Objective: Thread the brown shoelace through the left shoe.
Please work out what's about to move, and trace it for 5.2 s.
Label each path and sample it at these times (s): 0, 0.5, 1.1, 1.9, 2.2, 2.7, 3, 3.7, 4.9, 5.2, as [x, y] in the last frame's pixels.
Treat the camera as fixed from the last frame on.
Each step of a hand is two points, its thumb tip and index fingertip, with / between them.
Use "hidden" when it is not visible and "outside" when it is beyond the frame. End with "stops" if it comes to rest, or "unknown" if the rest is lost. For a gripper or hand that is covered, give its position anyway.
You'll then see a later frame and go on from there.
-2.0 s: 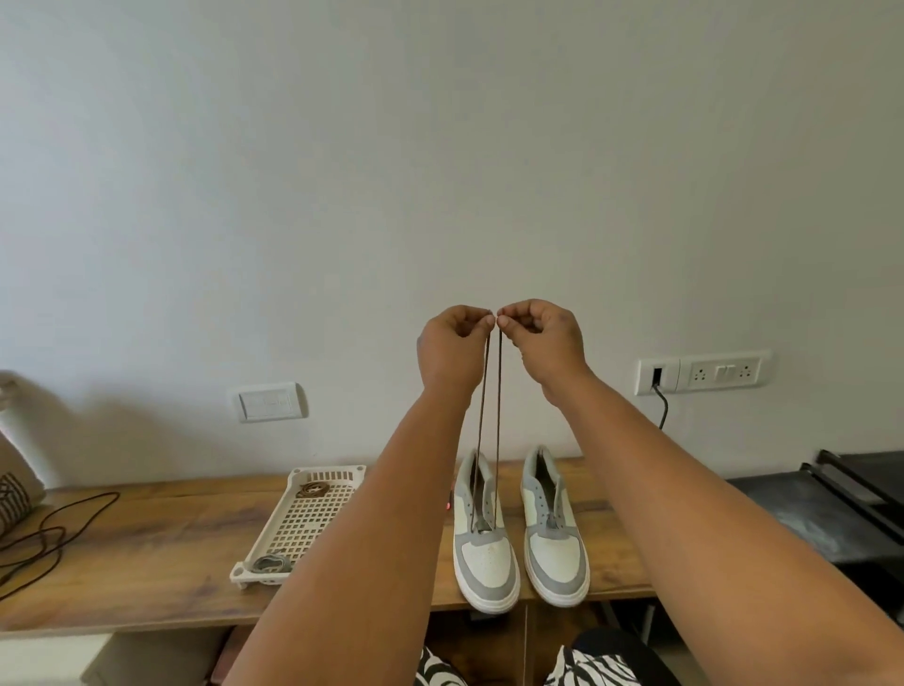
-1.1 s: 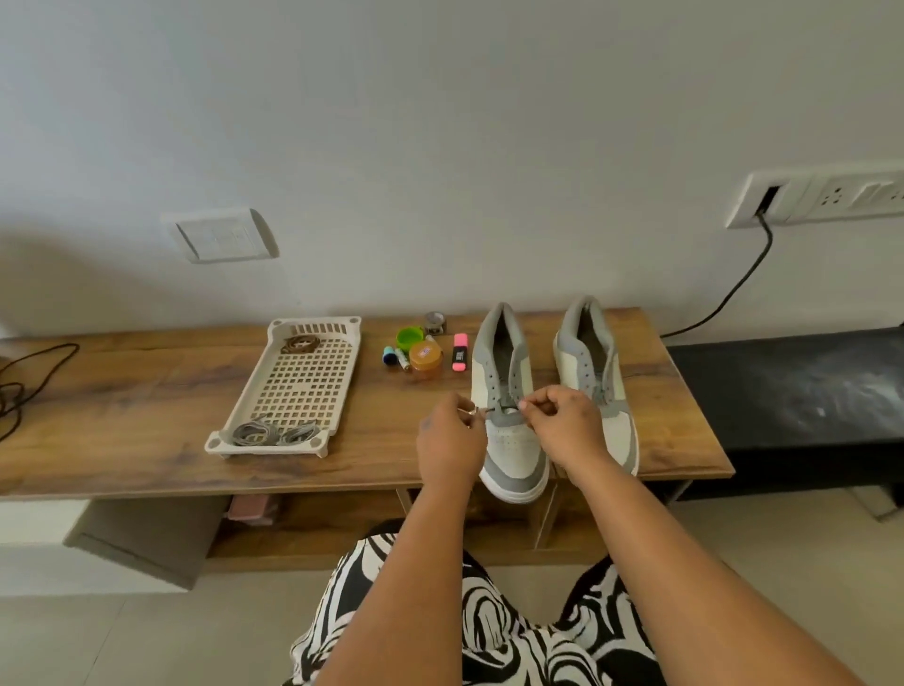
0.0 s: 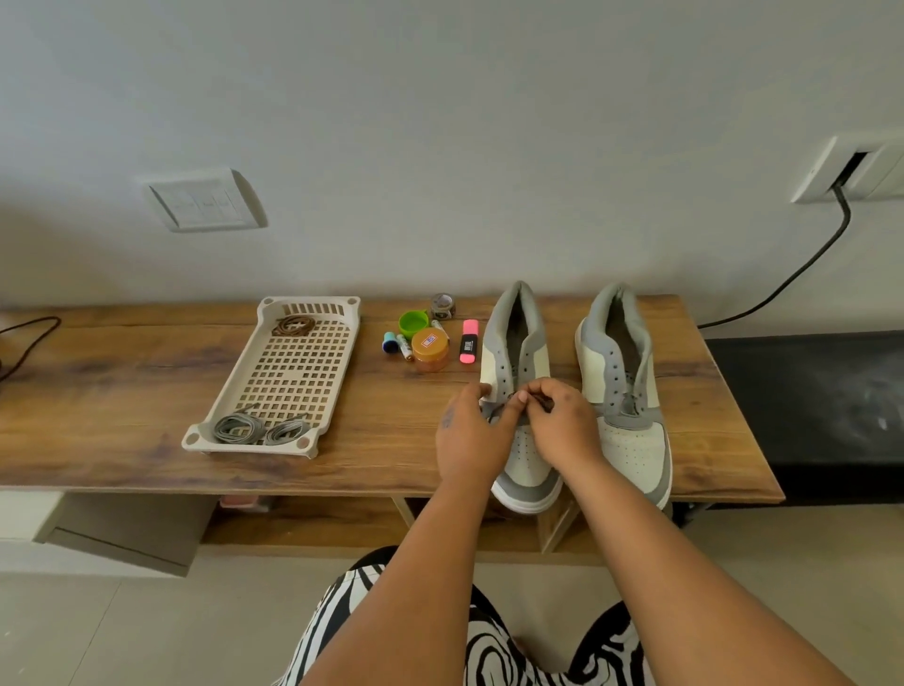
brown shoelace: [511, 405] [505, 403] [516, 422] [516, 433] [510, 426] [510, 429] [518, 430] [519, 404] [520, 402] [521, 411]
left hand: [523, 389]/[489, 382] [497, 386]/[503, 382] [487, 391]/[488, 389] [494, 387]/[497, 388] [488, 390]/[499, 385] [502, 384]/[499, 374] [493, 394]/[516, 353] [488, 395]/[514, 374] [517, 409]/[492, 379] [498, 423]/[489, 438]
right hand: [530, 392]/[522, 391] [503, 398]/[500, 383] [519, 393]/[517, 378] [513, 391]/[516, 404] [516, 393]/[515, 389] [513, 391]/[507, 391] [528, 380]/[520, 388] [532, 394]/[539, 393] [542, 396]/[555, 402] [579, 463]/[559, 450]

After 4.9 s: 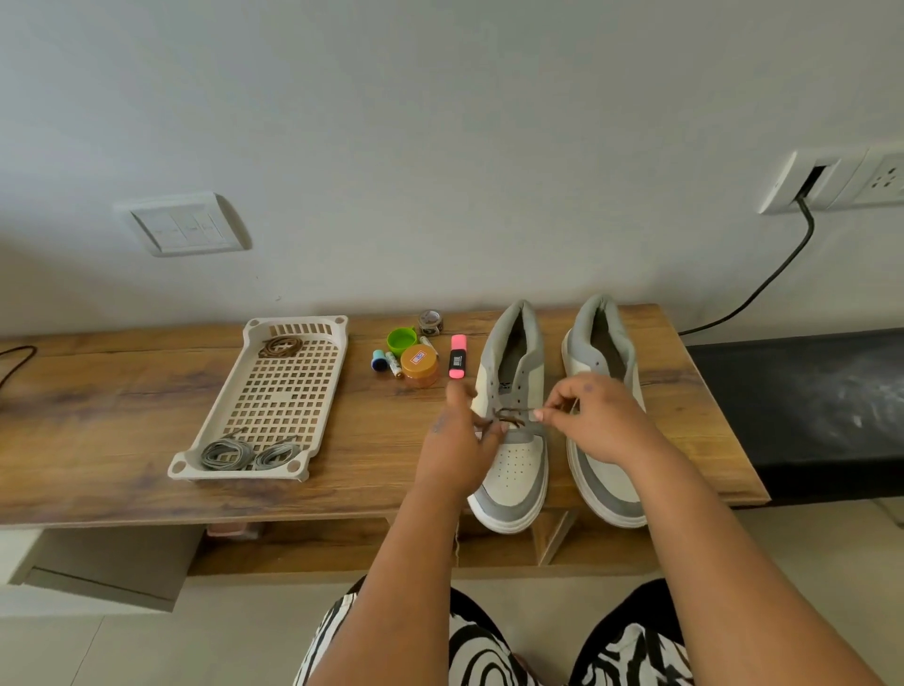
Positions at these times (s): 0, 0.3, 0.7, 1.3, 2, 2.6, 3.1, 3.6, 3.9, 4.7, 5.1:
brown shoelace: [510, 416] [512, 425] [500, 429] [513, 426] [534, 445] [539, 449] [534, 444] [532, 442] [528, 429] [534, 430] [537, 432]
left hand: [507, 423]/[482, 394] [490, 437]/[482, 453] [487, 401]/[503, 430] [480, 373]/[505, 410] [518, 402]/[508, 440] [512, 397]/[512, 405] [504, 398]/[500, 393] [508, 409]/[508, 398] [515, 405]/[510, 403] [514, 406]/[520, 401] [519, 405]/[525, 414]
right hand: [532, 409]/[545, 415] [571, 474]/[551, 463] [523, 432]/[520, 377] [527, 392]/[527, 393] [541, 390]/[520, 383] [543, 397]/[549, 400] [530, 409]/[532, 412] [524, 415]/[523, 406] [530, 419]/[520, 379] [555, 433]/[520, 397] [553, 419]/[524, 400]

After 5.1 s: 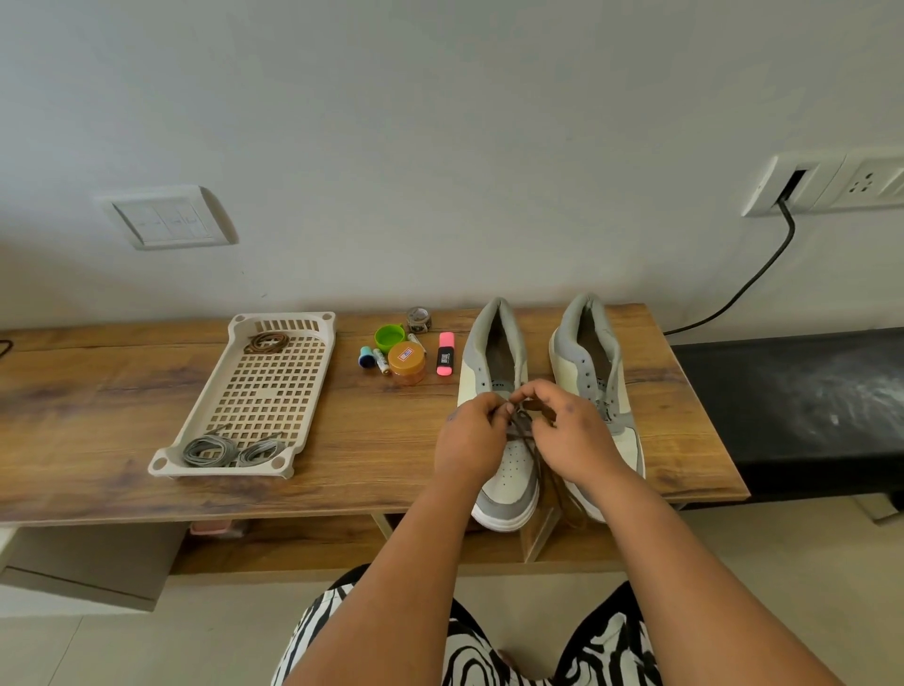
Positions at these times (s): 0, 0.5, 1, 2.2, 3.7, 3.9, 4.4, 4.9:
brown shoelace: [524, 429] [529, 432] [517, 419] [507, 404] [519, 419] [518, 415] [513, 418] [509, 419]
left hand: [506, 401]/[512, 411] [513, 402]/[518, 416] [511, 401]/[514, 409] [444, 357]/[462, 358] [525, 417]/[510, 412] [507, 406]/[497, 398] [493, 418]/[483, 418] [451, 404]/[469, 417]
right hand: [539, 416]/[511, 396] [533, 404]/[514, 393] [524, 416]/[522, 391] [550, 403]/[524, 388] [533, 417]/[525, 396] [543, 408]/[534, 388] [548, 425]/[550, 430] [553, 422]/[556, 431]

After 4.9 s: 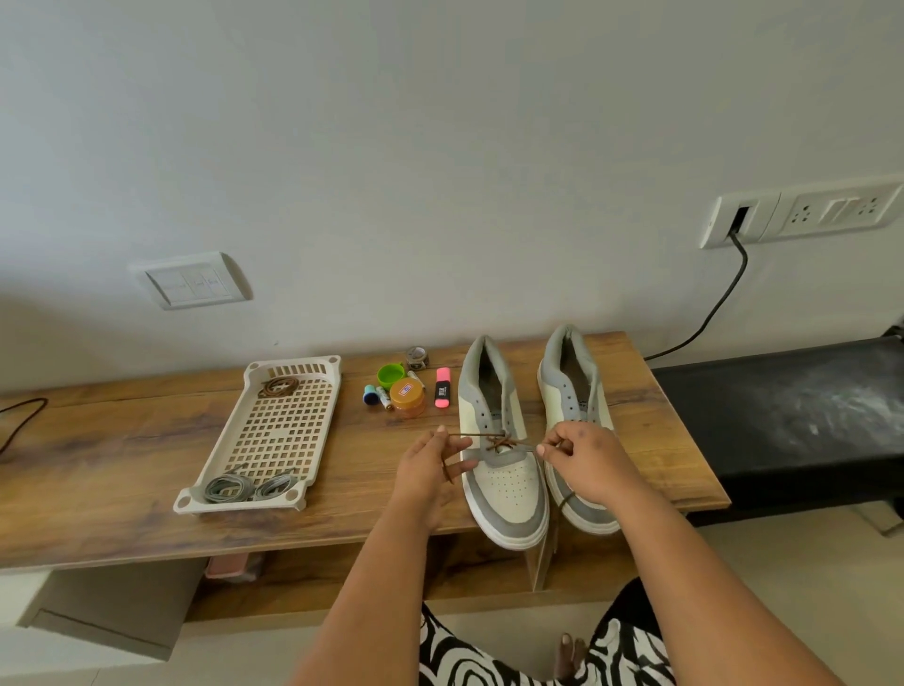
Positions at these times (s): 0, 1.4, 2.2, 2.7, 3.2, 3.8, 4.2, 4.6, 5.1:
left hand: [447, 430]/[464, 442] [480, 398]/[486, 423] [470, 388]/[477, 413] [485, 413]/[483, 415] [489, 413]/[482, 417] [484, 410]/[468, 419] [477, 423]/[473, 426] [473, 437]/[476, 430] [482, 428]/[480, 429]
right hand: [539, 442]/[543, 450] [487, 432]/[484, 416] [514, 394]/[507, 397] [488, 425]/[477, 410] [490, 423]/[484, 418] [503, 416]/[500, 417] [492, 417]/[489, 423] [495, 415]/[493, 421] [491, 420]/[483, 424]

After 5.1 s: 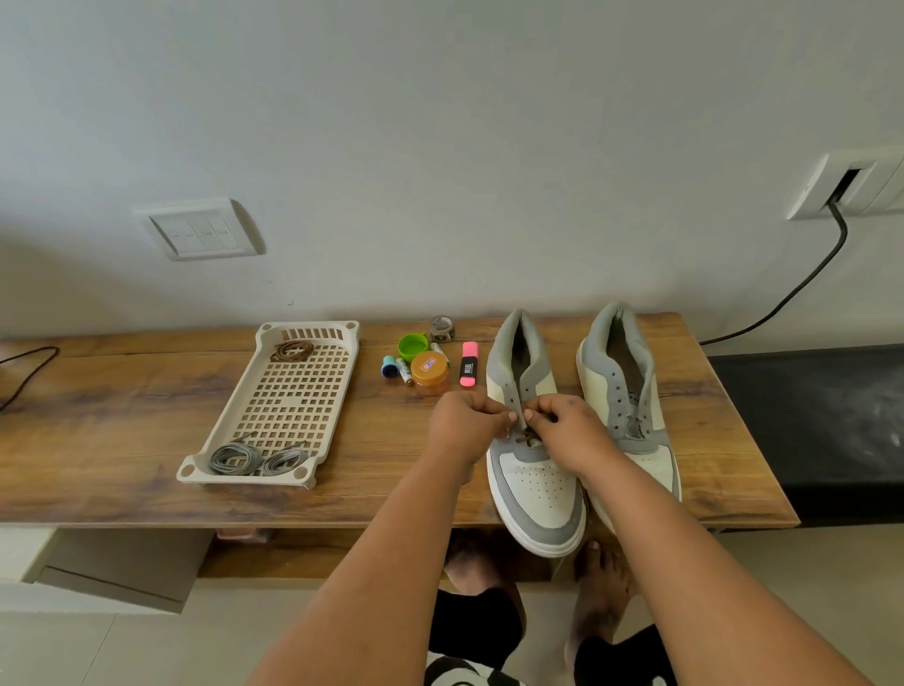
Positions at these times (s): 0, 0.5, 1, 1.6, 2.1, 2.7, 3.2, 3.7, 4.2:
brown shoelace: [523, 431] [517, 422] [519, 432] [518, 428] [522, 431] [525, 427] [531, 431] [542, 424] [539, 427]
left hand: [514, 417]/[511, 418] [455, 340]/[465, 347] [520, 405]/[511, 417] [512, 403]/[508, 415] [514, 412]/[494, 413] [491, 387]/[483, 411] [513, 400]/[508, 391] [532, 400]/[527, 396] [533, 408]/[532, 417]
right hand: [523, 408]/[514, 412] [524, 413]/[518, 406] [519, 412]/[516, 408] [520, 414]/[517, 409] [519, 416]/[513, 410] [553, 406]/[524, 391] [558, 406]/[536, 389] [573, 399]/[547, 399] [569, 404]/[543, 400]

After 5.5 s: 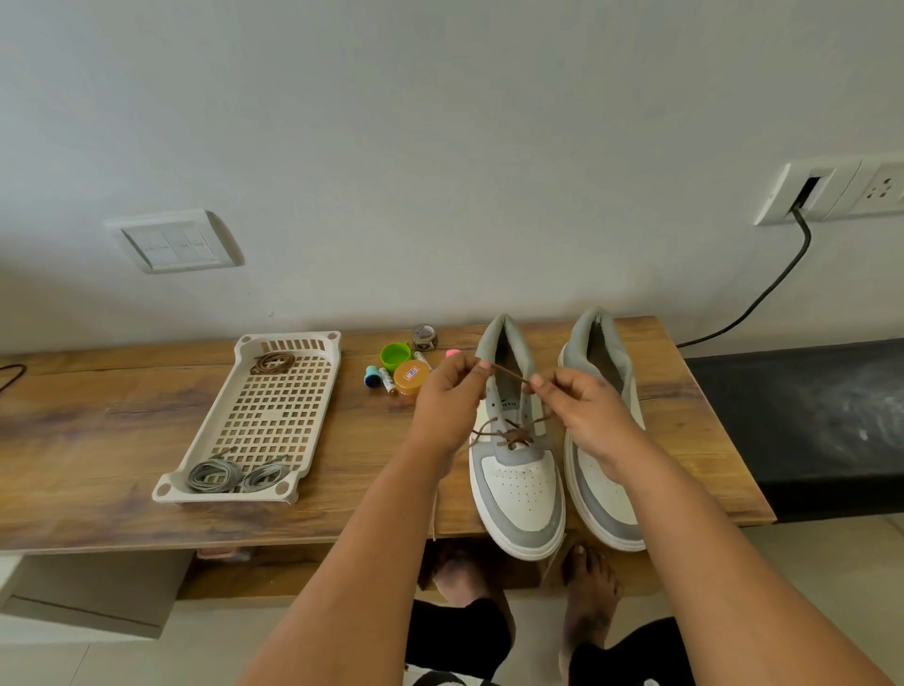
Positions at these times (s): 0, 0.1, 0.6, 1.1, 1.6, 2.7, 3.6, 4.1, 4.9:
brown shoelace: [514, 429] [513, 430] [527, 429] [514, 432] [509, 433] [535, 426] [533, 423] [522, 429] [522, 428]
left hand: [483, 364]/[492, 378] [477, 359]/[481, 376] [527, 378]/[522, 406] [522, 392]/[520, 392] [499, 392]/[497, 397] [521, 404]/[523, 403] [519, 404]/[522, 407] [513, 404]/[523, 408] [478, 415]/[490, 411]
right hand: [530, 375]/[522, 390] [541, 373]/[537, 382] [525, 392]/[523, 389] [527, 391]/[528, 374] [515, 405]/[530, 400] [537, 408]/[540, 394] [577, 370]/[572, 363] [533, 406]/[532, 406] [636, 338]/[623, 328]

